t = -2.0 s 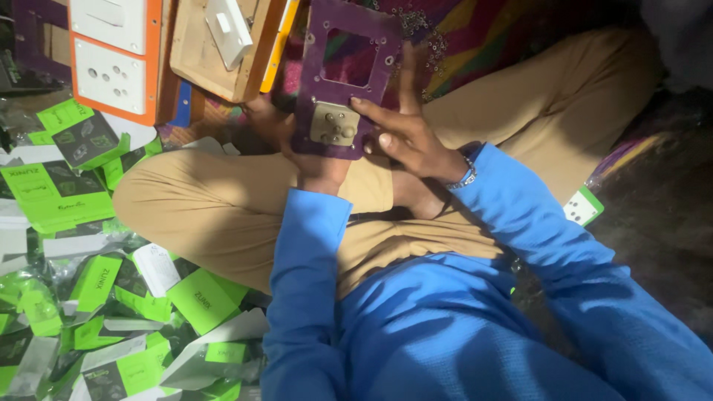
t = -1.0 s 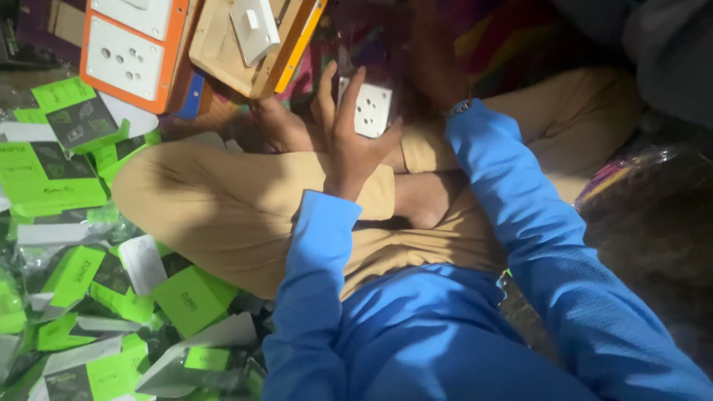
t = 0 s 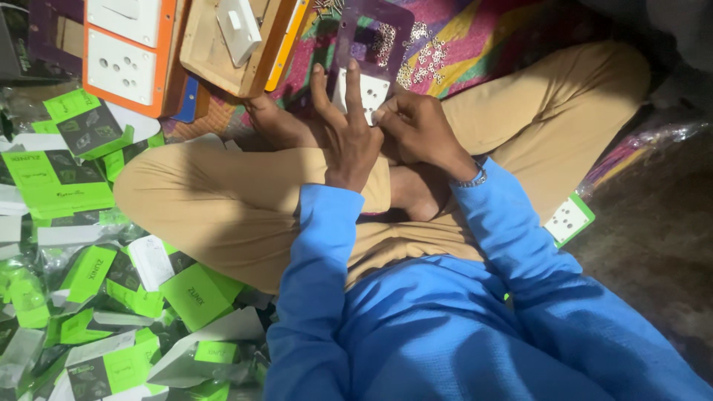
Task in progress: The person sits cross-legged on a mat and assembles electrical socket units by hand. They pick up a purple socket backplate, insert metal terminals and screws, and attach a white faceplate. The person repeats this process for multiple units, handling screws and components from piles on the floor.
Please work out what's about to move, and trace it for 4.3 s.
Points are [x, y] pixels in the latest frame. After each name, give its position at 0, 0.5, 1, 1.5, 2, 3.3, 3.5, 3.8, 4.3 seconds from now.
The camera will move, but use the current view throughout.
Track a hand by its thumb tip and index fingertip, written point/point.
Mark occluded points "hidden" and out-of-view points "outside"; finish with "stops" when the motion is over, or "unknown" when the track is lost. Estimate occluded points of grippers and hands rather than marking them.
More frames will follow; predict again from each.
purple mounting plate: [368, 65] [370, 68] [374, 69] [368, 75] [366, 68] [370, 94] [374, 103] [389, 95] [381, 99]
white socket module: [363, 97] [365, 97] [367, 98] [367, 107] [363, 96] [343, 106] [348, 112] [366, 109] [361, 110]
left hand: [361, 111]/[351, 64] [365, 116]/[357, 61] [373, 112]/[364, 60] [393, 141]/[378, 82] [369, 131]/[371, 102] [309, 97]/[322, 91] [319, 97]/[329, 93] [336, 101]/[342, 90] [336, 101]/[346, 102]
right hand: [379, 116]/[385, 122] [377, 120]/[385, 117] [376, 124]/[391, 103] [375, 128]/[387, 103] [388, 111]/[388, 102] [439, 19]/[436, 25] [442, 32]/[440, 40] [460, 14]/[456, 23] [455, 16]/[453, 35]

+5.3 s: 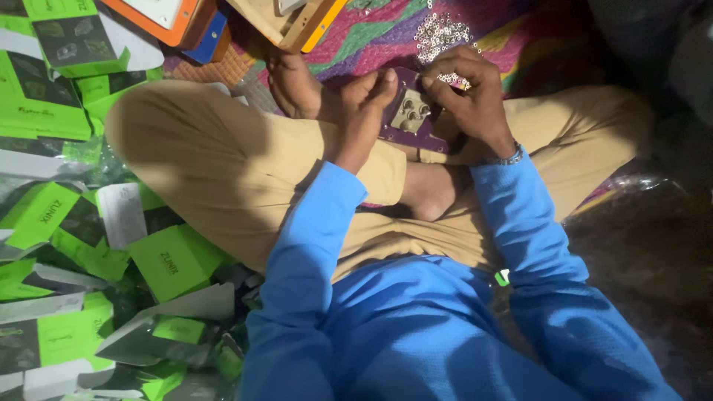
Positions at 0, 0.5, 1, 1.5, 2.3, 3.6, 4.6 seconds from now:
purple mounting plate: [429, 120] [426, 123] [421, 134] [415, 138] [406, 138] [415, 129] [418, 133]
white socket module: [410, 111] [409, 113] [406, 118] [397, 123] [389, 127] [399, 120] [402, 122]
left hand: [393, 77]/[400, 87] [399, 70]/[401, 90] [397, 74]/[398, 93] [390, 81]/[390, 97] [379, 88]/[383, 97] [383, 85]/[395, 96] [386, 86]/[399, 94]
right hand: [428, 84]/[426, 80] [413, 89]/[414, 82] [412, 95]/[411, 89] [400, 93]/[403, 89] [403, 104]/[402, 96] [423, 83]/[414, 97] [438, 74]/[401, 81]

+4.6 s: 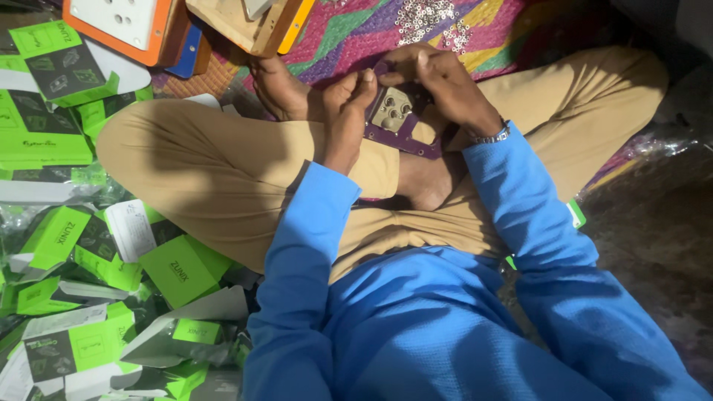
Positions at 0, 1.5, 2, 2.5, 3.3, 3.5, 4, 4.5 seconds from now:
purple mounting plate: [409, 120] [380, 80] [385, 80] [385, 62] [387, 75] [385, 80] [404, 120] [400, 110]
white socket module: [391, 110] [370, 104] [375, 102] [372, 95] [375, 95] [373, 96] [393, 126] [389, 119]
white switch module: [257, 7] [257, 7] outside [448, 54] [405, 66] [404, 67] [421, 107] [418, 106]
left hand: [372, 75]/[386, 82] [373, 127]/[359, 66] [372, 120]/[368, 51] [382, 119]/[363, 28] [391, 120]/[387, 35] [391, 118]/[386, 27] [423, 148]/[413, 60] [413, 137]/[402, 74]
right hand: [420, 57]/[387, 68] outside outside [468, 59]/[467, 41] [449, 82]/[455, 70] [490, 46]/[494, 38] outside outside

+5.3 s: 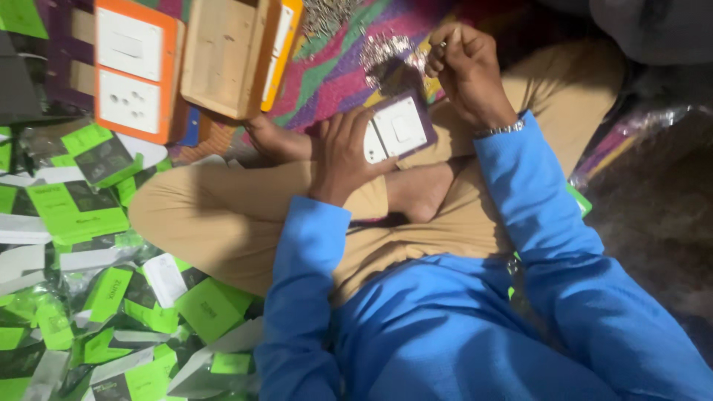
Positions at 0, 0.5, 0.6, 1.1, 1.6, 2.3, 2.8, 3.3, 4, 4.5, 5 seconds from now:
purple mounting plate: [379, 136] [382, 137] [385, 135] [382, 137] [383, 139] [384, 140] [383, 138] [385, 141] [377, 126] [344, 106] [346, 105]
white socket module: [371, 147] [372, 147] [374, 146] [373, 147] [374, 146] [376, 148] [376, 148] [376, 151] [362, 142] [350, 139] [351, 138]
white switch module: [400, 127] [403, 129] [403, 128] [402, 128] [403, 132] [398, 141] [402, 127] [404, 130] [390, 108] [343, 82] [345, 82]
left hand: [392, 156]/[373, 109] [393, 158]/[375, 114] [394, 158]/[375, 115] [393, 158]/[375, 114] [396, 159]/[376, 113] [396, 160]/[373, 112] [395, 165]/[378, 111] [395, 166]/[383, 113] [386, 153]/[362, 109] [314, 120]/[354, 101] [312, 115]/[359, 94]
right hand: [450, 30]/[433, 44] [433, 46]/[431, 50] [430, 49]/[431, 51] [418, 65]/[419, 64] [393, 105]/[394, 96] [388, 126]/[381, 117] [417, 82]/[410, 78] [401, 95]/[404, 90] [416, 55]/[419, 42] [409, 65]/[414, 59] [383, 99]/[384, 96]

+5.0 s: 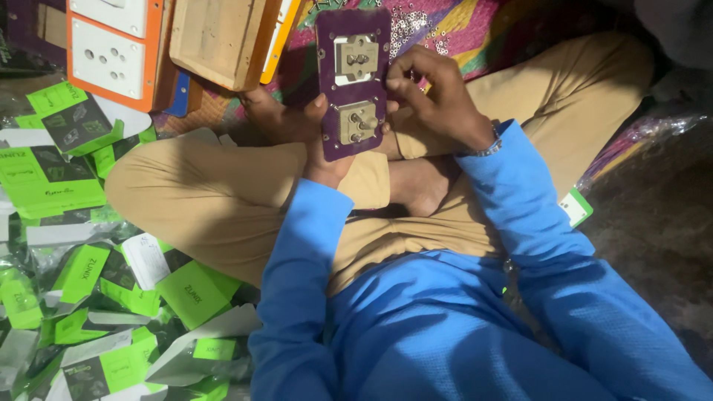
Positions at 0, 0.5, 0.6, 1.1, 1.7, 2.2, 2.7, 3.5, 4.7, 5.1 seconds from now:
purple mounting plate: [354, 86] [360, 88] [360, 87] [356, 85] [339, 84] [334, 89] [334, 95] [328, 87] [377, 98] [354, 89]
white socket module: [358, 123] [361, 124] [361, 123] [359, 121] [346, 122] [342, 126] [342, 128] [334, 118] [370, 114] [346, 105]
white switch module: [356, 59] [363, 61] [363, 60] [358, 58] [336, 57] [329, 62] [330, 66] [320, 57] [391, 81] [361, 69]
left hand: [317, 94]/[369, 74] [326, 93]/[372, 79] [327, 93]/[373, 80] [325, 93]/[367, 74] [304, 94]/[352, 76] [298, 93]/[346, 77] [288, 80]/[349, 66] [291, 87]/[332, 60] [398, 119]/[367, 42] [384, 96]/[327, 41]
right hand: [396, 82]/[397, 79] [389, 85]/[392, 80] [388, 83]/[390, 79] [380, 85]/[388, 80] [389, 112]/[376, 85] [396, 102]/[366, 67] [407, 92]/[361, 68] [386, 92]/[348, 69] [405, 19]/[409, 10] outside

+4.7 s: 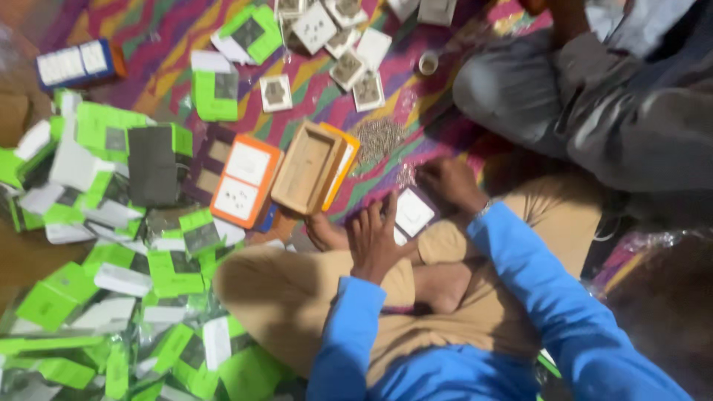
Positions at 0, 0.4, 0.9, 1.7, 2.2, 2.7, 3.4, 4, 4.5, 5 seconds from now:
purple mounting plate: [402, 223] [385, 217] [397, 223] [399, 224] [399, 224] [409, 234] [403, 231] stops
white socket module: [398, 234] [380, 227] [393, 233] [394, 232] [395, 234] stops
white switch module: [412, 212] [390, 205] [405, 210] [406, 210] [407, 212] [419, 222] [415, 219] stops
small metal screw: hidden hidden [400, 145] [435, 211] [433, 210] [441, 204] [444, 209] [439, 217] [436, 223] [434, 222]
left hand: [419, 238]/[394, 189] [407, 221]/[368, 189] [415, 230]/[384, 193] [414, 230]/[385, 198] [414, 233]/[387, 200] [423, 246]/[404, 208] [421, 238]/[397, 209] stops
right hand: [421, 174]/[423, 168] [390, 159]/[389, 148] [409, 153]/[408, 145] [438, 214]/[439, 209] [439, 215]/[437, 210] [447, 205]/[447, 205] [447, 209]/[449, 211] [443, 219]/[445, 220] [441, 224]/[442, 222] [437, 224]/[439, 219]

